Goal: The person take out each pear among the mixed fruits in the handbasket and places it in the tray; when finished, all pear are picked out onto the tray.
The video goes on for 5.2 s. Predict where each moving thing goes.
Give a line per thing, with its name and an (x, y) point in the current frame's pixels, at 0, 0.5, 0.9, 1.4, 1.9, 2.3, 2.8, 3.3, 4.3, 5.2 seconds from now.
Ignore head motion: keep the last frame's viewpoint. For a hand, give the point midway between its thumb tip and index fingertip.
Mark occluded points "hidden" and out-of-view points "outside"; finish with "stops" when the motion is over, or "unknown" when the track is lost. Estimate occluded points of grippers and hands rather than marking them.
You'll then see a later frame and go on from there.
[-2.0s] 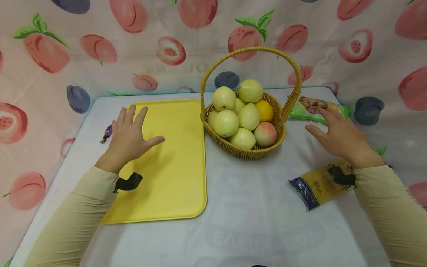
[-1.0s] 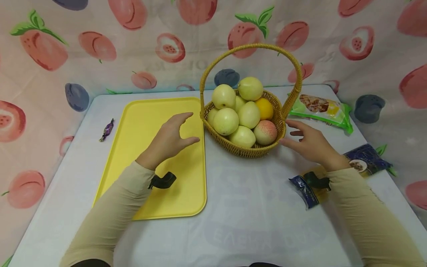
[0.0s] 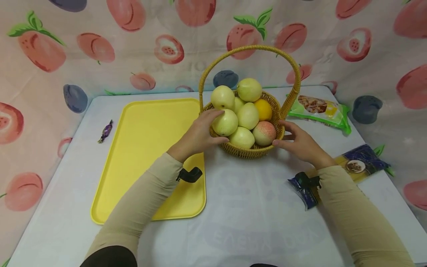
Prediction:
pale green pear: (225, 122) (226, 121) (229, 121) (230, 121) (227, 123) (223, 123) (216, 124) (198, 127) (174, 112) (174, 104)
left hand: (227, 126) (231, 123) (236, 122) (236, 121) (231, 122) (228, 122) (220, 123) (201, 126) (177, 109) (175, 99)

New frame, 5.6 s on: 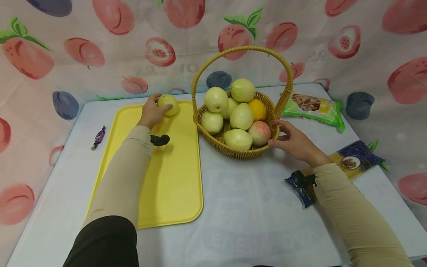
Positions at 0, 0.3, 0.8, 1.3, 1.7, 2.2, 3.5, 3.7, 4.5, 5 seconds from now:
left hand: (167, 99) (168, 97) (168, 96) (166, 94) (172, 104) (183, 119) (239, 127) (241, 130) (242, 136) (244, 136)

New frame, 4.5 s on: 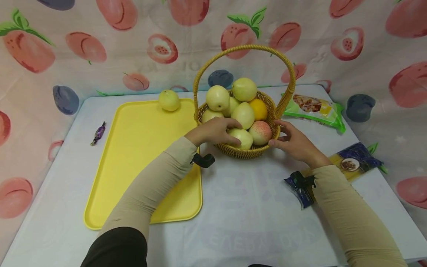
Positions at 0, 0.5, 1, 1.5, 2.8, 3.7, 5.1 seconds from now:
pale green pear: (240, 139) (240, 139) (240, 138) (238, 135) (207, 127) (194, 129) (140, 114)
left hand: (242, 135) (244, 135) (245, 137) (242, 133) (213, 123) (198, 127) (142, 109)

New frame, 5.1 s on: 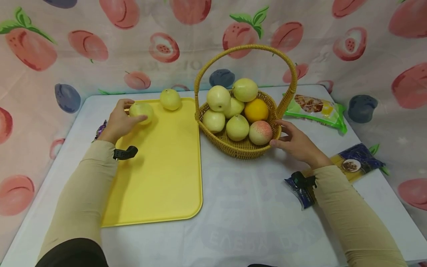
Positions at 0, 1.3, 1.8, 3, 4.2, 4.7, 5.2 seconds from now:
pale green pear: (141, 113) (136, 102) stops
left hand: (143, 108) (134, 97) (133, 96) (159, 111) (223, 127) (239, 123) (245, 120)

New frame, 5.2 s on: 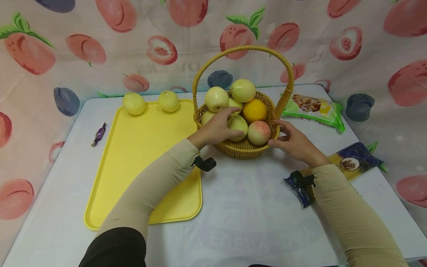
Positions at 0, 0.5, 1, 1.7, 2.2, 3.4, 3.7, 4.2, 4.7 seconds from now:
pale green pear: (236, 128) (236, 128) (237, 130) (237, 130) (237, 131) (231, 130) (223, 130) (201, 133) (171, 136)
left hand: (243, 120) (246, 122) (244, 126) (244, 127) (245, 129) (237, 127) (228, 127) (206, 130) (176, 133)

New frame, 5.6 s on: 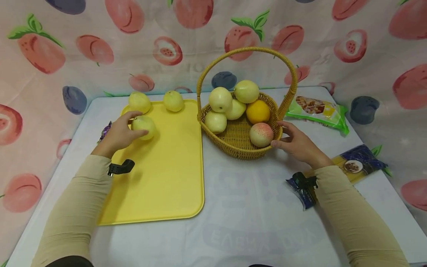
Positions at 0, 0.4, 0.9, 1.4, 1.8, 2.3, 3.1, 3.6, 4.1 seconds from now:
pale green pear: (143, 128) (138, 123) (135, 120) stops
left hand: (147, 122) (141, 118) (138, 114) unknown

